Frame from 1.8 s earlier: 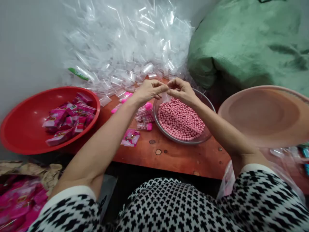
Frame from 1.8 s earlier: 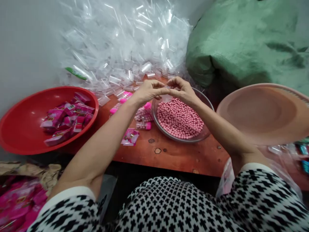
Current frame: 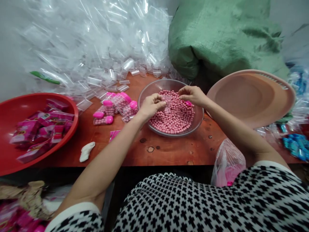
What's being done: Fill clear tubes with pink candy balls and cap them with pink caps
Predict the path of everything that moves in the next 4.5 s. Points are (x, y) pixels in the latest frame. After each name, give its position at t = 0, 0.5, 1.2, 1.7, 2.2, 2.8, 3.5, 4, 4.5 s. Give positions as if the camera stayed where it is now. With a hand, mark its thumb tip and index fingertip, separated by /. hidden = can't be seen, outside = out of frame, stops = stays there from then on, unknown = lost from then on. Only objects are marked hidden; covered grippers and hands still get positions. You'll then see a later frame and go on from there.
clear candy tube: (165, 102) (168, 104) (164, 103) (165, 101) (166, 101) (163, 108) (166, 107) (161, 107) (107, 106)
pink cap: (189, 103) hidden hidden (182, 97) (170, 93) (167, 106) (169, 101) (163, 101) (106, 103)
left hand: (168, 104)/(164, 100) (166, 111)/(166, 106) (165, 110)/(165, 105) (167, 105)/(165, 101) (167, 105)/(169, 103) (167, 108)/(170, 106) (169, 105)/(170, 103) (165, 102)/(167, 99) (118, 98)/(119, 93)
right hand: (178, 99)/(177, 96) (175, 105)/(175, 106) (169, 99)/(166, 96) (183, 99)/(183, 97) (170, 96)/(169, 93) (169, 109)/(170, 109) (175, 95)/(169, 100) (161, 92)/(161, 99) (169, 108)/(168, 104)

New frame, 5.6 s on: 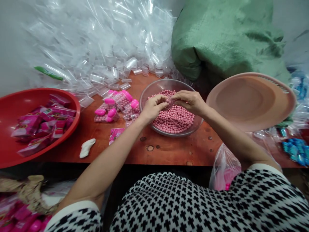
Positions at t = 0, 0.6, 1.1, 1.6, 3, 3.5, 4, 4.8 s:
handful of pink caps: hidden hidden hidden hidden hidden (231, 191) (278, 170) (219, 109)
right hand: (173, 104)/(170, 103) (179, 117)/(179, 117) (171, 96)/(169, 94) (190, 97)/(187, 98) unknown

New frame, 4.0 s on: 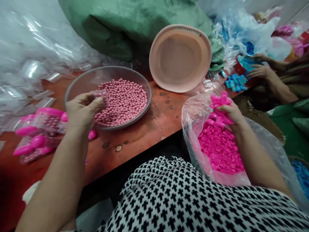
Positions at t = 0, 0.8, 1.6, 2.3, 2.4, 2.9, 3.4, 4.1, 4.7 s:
clear candy tube: (100, 97) (96, 96) (103, 95) (84, 99) (87, 100) (81, 97) (91, 104) (71, 111) (83, 108)
handful of pink caps: (220, 104) (167, 79) stops
pink cap: hidden hidden (154, 83) (102, 99) (98, 93) (84, 91) (92, 99) (76, 102) (81, 100)
left hand: (109, 96)/(102, 94) (104, 96)/(101, 92) (108, 93)/(107, 90) (97, 97)/(104, 93) (98, 98)/(105, 94) (96, 98)/(102, 93) (101, 102)/(106, 97) (96, 102)/(101, 95) (94, 103)/(98, 96)
right hand: (214, 108)/(209, 98) (170, 79)/(171, 73) (158, 89)/(158, 86) (107, 98)/(116, 95) (107, 96)/(110, 86) (102, 94)/(94, 88) (105, 101)/(100, 101) (102, 95)/(105, 89) (88, 95)/(96, 101)

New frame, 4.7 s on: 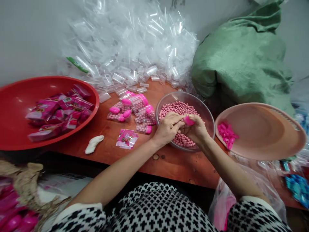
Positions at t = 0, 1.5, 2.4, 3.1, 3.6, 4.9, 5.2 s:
clear candy tube: (184, 125) (113, 116) stops
pink cap: (189, 121) (114, 110) stops
clear candy tube: hidden (153, 95) (180, 114) (171, 116) (183, 113) (187, 121) (190, 123)
left hand: (184, 122)/(190, 120) (153, 94)/(152, 91) (184, 107)/(182, 106) (175, 107)/(175, 101) (181, 116)/(180, 113) (190, 124)/(189, 120) (191, 124)/(189, 121)
right hand: (187, 116)/(184, 119) (154, 100)/(153, 91) (191, 115)/(189, 112) (175, 123)/(173, 124) (182, 122)/(184, 114) (187, 124)/(184, 120) (191, 127)/(189, 126)

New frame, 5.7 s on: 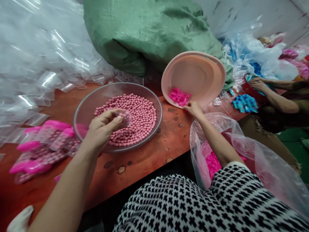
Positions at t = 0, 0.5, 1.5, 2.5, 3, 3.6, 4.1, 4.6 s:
clear candy tube: (124, 119) (119, 120) (114, 127) (103, 125) (22, 152) (33, 153) stops
pink cap: (185, 103) (157, 94) (118, 119) (106, 112) (30, 144) (37, 143) stops
clear candy tube: hidden hidden hidden hidden (122, 123) (119, 121) (123, 117) (110, 129)
left hand: (127, 116)/(125, 112) (127, 121)/(130, 116) (127, 128)/(130, 133) (106, 119)/(110, 118) (19, 147)/(31, 141) (80, 128)/(83, 121) (112, 119)/(112, 114) (92, 121)/(98, 112)
right hand: (185, 106)/(186, 107) (158, 106)/(158, 102) (119, 130)/(115, 122) (111, 127)/(98, 107) (108, 110)/(108, 109) (122, 121)/(120, 116) (129, 118)/(126, 116) (113, 132)/(113, 125)

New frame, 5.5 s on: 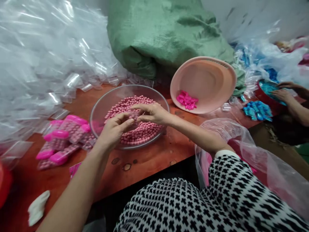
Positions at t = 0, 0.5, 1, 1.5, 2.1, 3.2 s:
clear candy tube: (134, 117) (131, 116) (132, 119) (134, 121) (123, 125) (119, 122)
pink cap: hidden (192, 103) (194, 102) (142, 118) (125, 121) (125, 114)
left hand: (137, 119)/(135, 115) (137, 117)/(133, 114) (135, 117)/(131, 114) (136, 120)/(137, 115) (128, 125)/(133, 119) (122, 119)/(126, 111)
right hand: (136, 119)/(129, 112) (189, 105)/(191, 105) (193, 103)/(196, 103) (141, 113)/(143, 112) (129, 123)/(124, 122) (131, 121)/(126, 102)

